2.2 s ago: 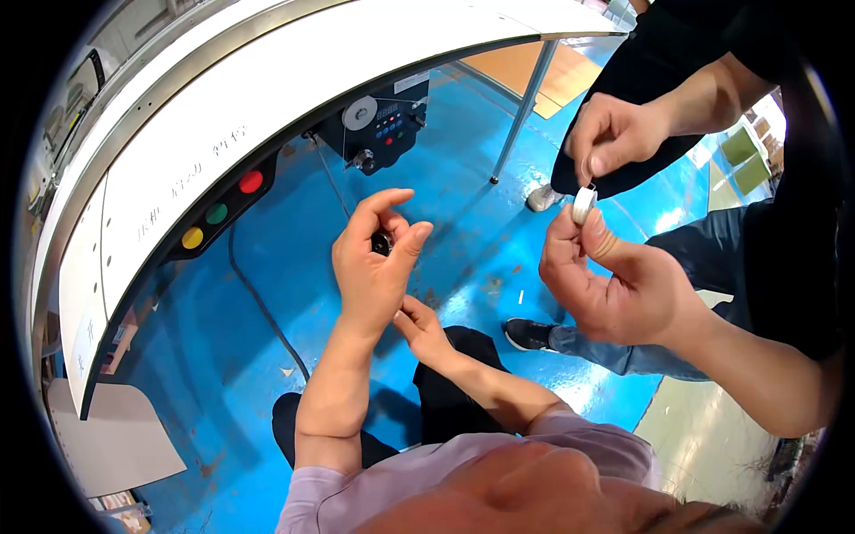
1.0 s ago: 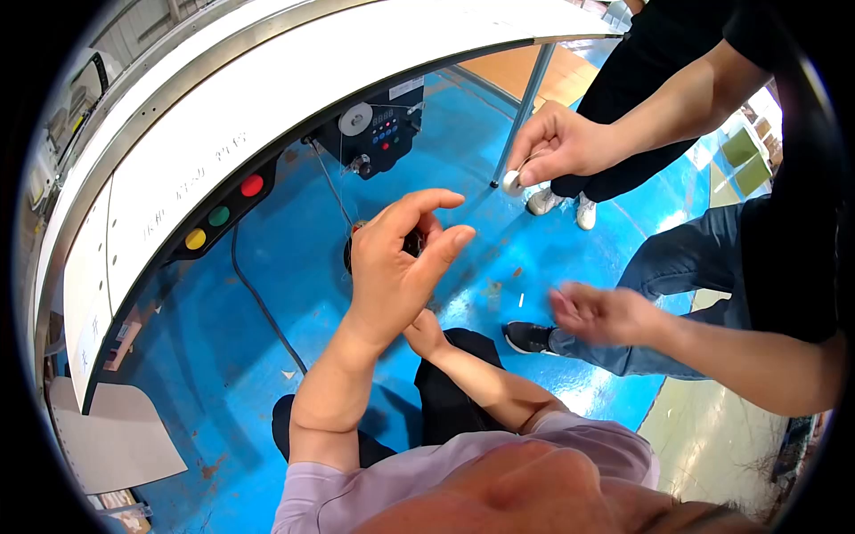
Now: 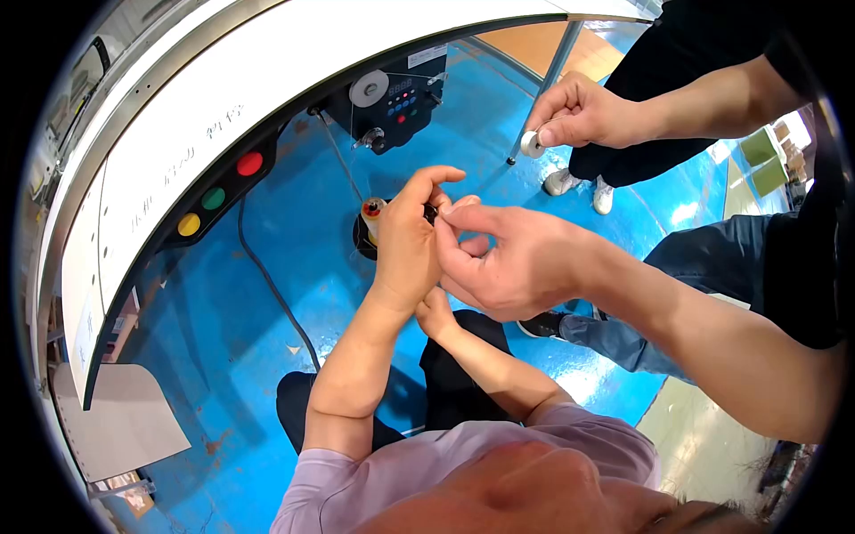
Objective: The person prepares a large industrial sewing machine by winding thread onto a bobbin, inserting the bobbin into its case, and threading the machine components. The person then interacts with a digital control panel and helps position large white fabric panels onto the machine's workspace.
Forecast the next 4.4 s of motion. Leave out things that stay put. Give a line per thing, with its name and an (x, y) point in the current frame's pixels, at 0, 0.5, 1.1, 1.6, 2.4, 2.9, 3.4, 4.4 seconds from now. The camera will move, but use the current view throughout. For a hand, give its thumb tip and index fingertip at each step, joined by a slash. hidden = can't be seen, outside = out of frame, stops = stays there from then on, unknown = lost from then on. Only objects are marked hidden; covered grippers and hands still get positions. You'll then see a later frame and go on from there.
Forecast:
metal bobbin case: (432, 212) (469, 193) (518, 170) (518, 170) (518, 170) (518, 170) (518, 170) (466, 230)
left hand: (463, 203)/(461, 175) (457, 222)/(438, 158) (468, 214)/(443, 147) (455, 224)/(455, 196) (463, 199)/(475, 189) (464, 194)/(473, 185) unknown
right hand: (406, 290)/(403, 279) (401, 290)/(400, 272) (406, 282)/(400, 276) (412, 270)/(402, 258) (417, 272)/(411, 278) (417, 274)/(414, 281) (417, 274)/(417, 283) (438, 256)/(435, 259)

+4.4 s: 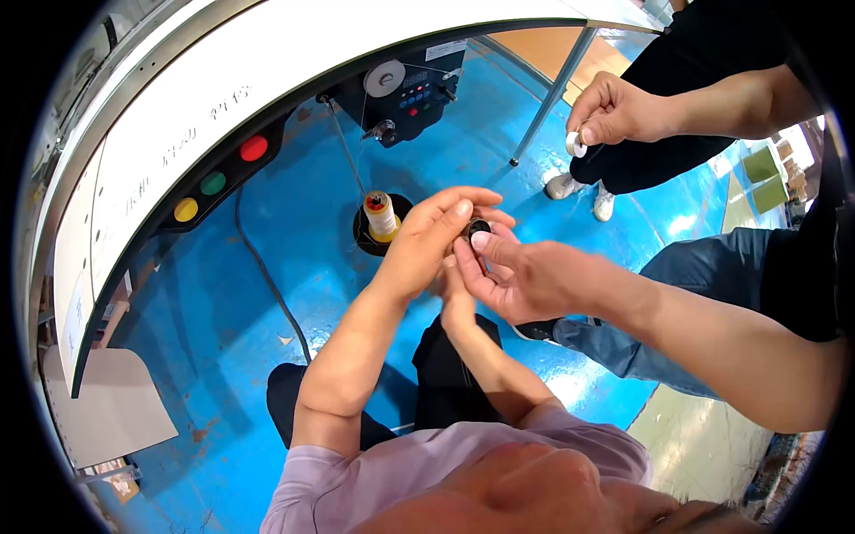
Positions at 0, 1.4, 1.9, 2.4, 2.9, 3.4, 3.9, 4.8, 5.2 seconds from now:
metal bobbin case: (478, 232) (418, 195) (407, 220) (401, 223) (411, 213) (413, 220) (412, 225) (389, 227) (397, 232)
bobbin wound with white thread: (576, 143) (488, 181) (448, 207) (451, 209) (431, 218) (427, 226) (427, 230) hidden hidden
empty metal bobbin: hidden hidden (479, 228) (481, 227) (470, 239) (468, 246) (468, 246) hidden hidden
left hand: (467, 192)/(497, 197) (458, 186)/(464, 179) (448, 209)/(442, 203) (391, 203)/(427, 193) (406, 212)/(417, 184) (412, 220)/(420, 192) (417, 225)/(428, 203) (392, 218)/(402, 198) (396, 229)/(397, 208)
right hand: (438, 254)/(435, 257) (498, 180)/(476, 179) (456, 207)/(452, 193) (462, 211)/(457, 199) (439, 221)/(439, 210) (435, 231)/(439, 218) (435, 232)/(441, 217) (448, 253)/(445, 265) (432, 232)/(411, 223)

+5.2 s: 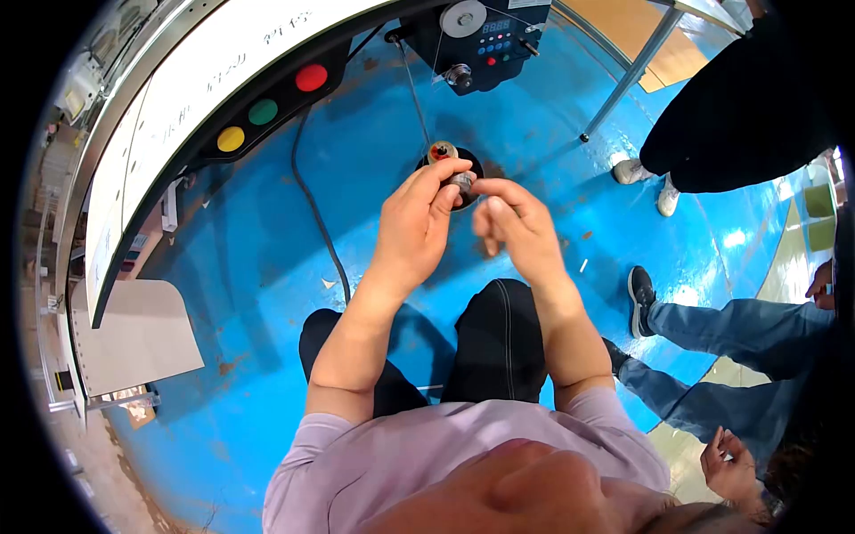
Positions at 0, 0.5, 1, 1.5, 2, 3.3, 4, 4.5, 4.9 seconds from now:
metal bobbin case: (462, 182) (467, 200) (470, 217) (451, 199) (461, 206) (482, 233) (467, 197) (458, 193) (479, 171)
empty metal bobbin: hidden (550, 198) (550, 192) (542, 229) (544, 203) hidden hidden hidden hidden
left hand: (460, 181)/(464, 159) (461, 193)/(470, 175) (473, 209)/(485, 196) (448, 187)/(465, 176) (461, 200)/(473, 172) (482, 228)/(466, 218) (466, 201)/(445, 165) (457, 196)/(435, 160) (478, 177)/(457, 140)
right hand: (498, 190)/(476, 178) (508, 187)/(518, 188) (509, 177)/(519, 178) (499, 207)/(510, 208) (507, 186)/(516, 186) (467, 180)/(480, 175) (534, 156)/(526, 164) (543, 159)/(530, 163) (517, 208)/(506, 206)

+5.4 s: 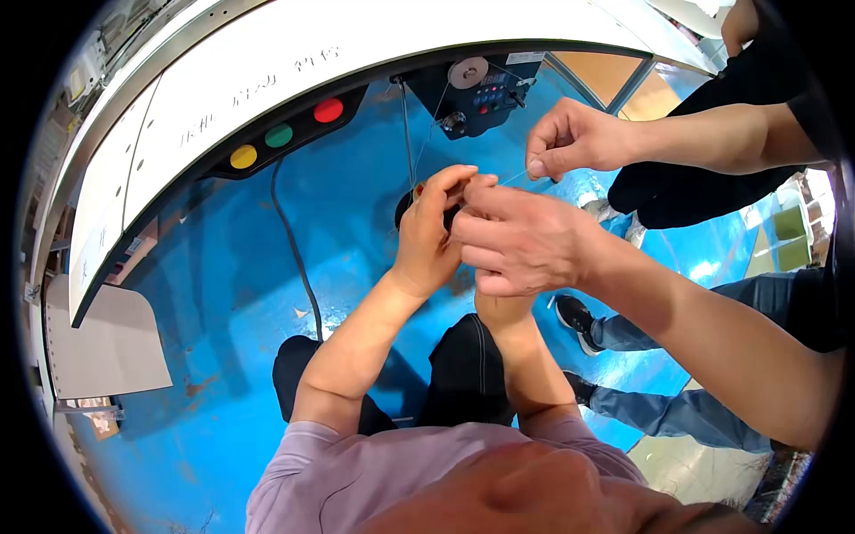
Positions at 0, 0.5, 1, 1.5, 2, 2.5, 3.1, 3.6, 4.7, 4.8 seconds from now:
metal bobbin case: (480, 193) (490, 175) (486, 180) (471, 207) (446, 233) (431, 247) (433, 257) (431, 256) (362, 233) (347, 231)
empty metal bobbin: hidden hidden hidden hidden (509, 244) (500, 245) (489, 246) (489, 244) hidden hidden
left hand: (478, 203)/(470, 166) (491, 188)/(476, 147) (485, 195)/(476, 151) (477, 217)/(465, 174) (455, 239)/(445, 194) (438, 253)/(437, 212) (435, 256)/(442, 238) (434, 256)/(441, 238) (350, 231)/(367, 212) (334, 230)/(349, 206)
right hand: (469, 249)/(476, 234) (435, 284)/(432, 278) (427, 282)/(426, 280) (486, 239)/(476, 222) (530, 214)/(502, 219) (461, 227)/(450, 231) (462, 231)/(465, 238) (463, 228)/(464, 235) (490, 221)/(488, 231) (498, 219)/(494, 230)

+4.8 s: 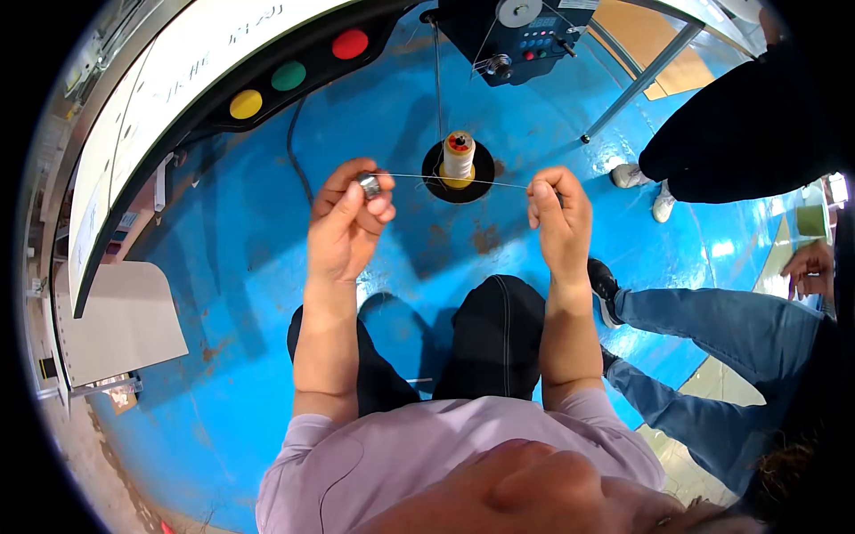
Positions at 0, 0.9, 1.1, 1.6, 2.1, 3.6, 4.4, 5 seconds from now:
metal bobbin case: (367, 186) (362, 201) (376, 199) (354, 216) (187, 300) (76, 241) (49, 250) (49, 250)
empty metal bobbin: hidden (600, 104) (594, 104) (461, 188) (386, 246) hidden hidden (563, 142)
left hand: (352, 185)/(369, 157) (345, 199)/(362, 173) (357, 192)/(372, 167) (344, 211)/(358, 189) (186, 294)/(184, 263) (62, 231)/(69, 217) (379, 269)/(381, 256) (559, 132)/(566, 128)
right hand: (538, 177)/(532, 189) (588, 97)/(597, 75) (589, 100)/(598, 84) (473, 156)/(452, 166) (379, 219)/(377, 234) (384, 227)/(384, 239) (556, 126)/(546, 99) (547, 147)/(577, 114)

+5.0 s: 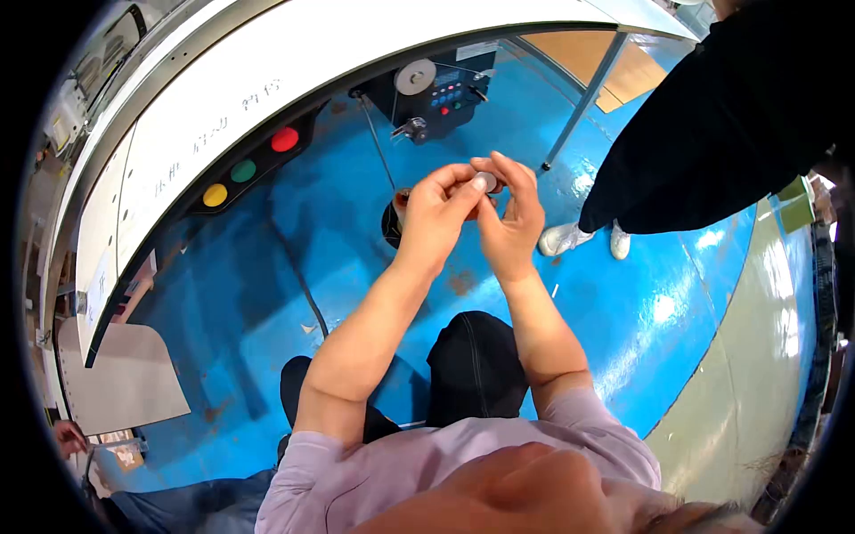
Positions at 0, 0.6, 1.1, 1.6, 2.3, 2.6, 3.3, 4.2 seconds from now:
empty metal bobbin: (488, 182) (491, 105) (487, 101) (488, 101) (497, 96) (498, 88) (495, 90) (490, 95)
left hand: (481, 174)/(491, 168) (459, 246)/(459, 229) (403, 321)/(405, 314) (409, 336)/(412, 329) (409, 350)/(409, 343) (409, 362)/(407, 354) (409, 371)/(407, 361) (279, 373)/(275, 368)
right hand: (476, 189)/(493, 154) (487, 112)/(504, 90) (478, 109)/(495, 91) (477, 105)/(496, 88) (477, 94)/(490, 88) (480, 92)/(498, 90) (478, 87)/(495, 94) (476, 95)/(489, 83)

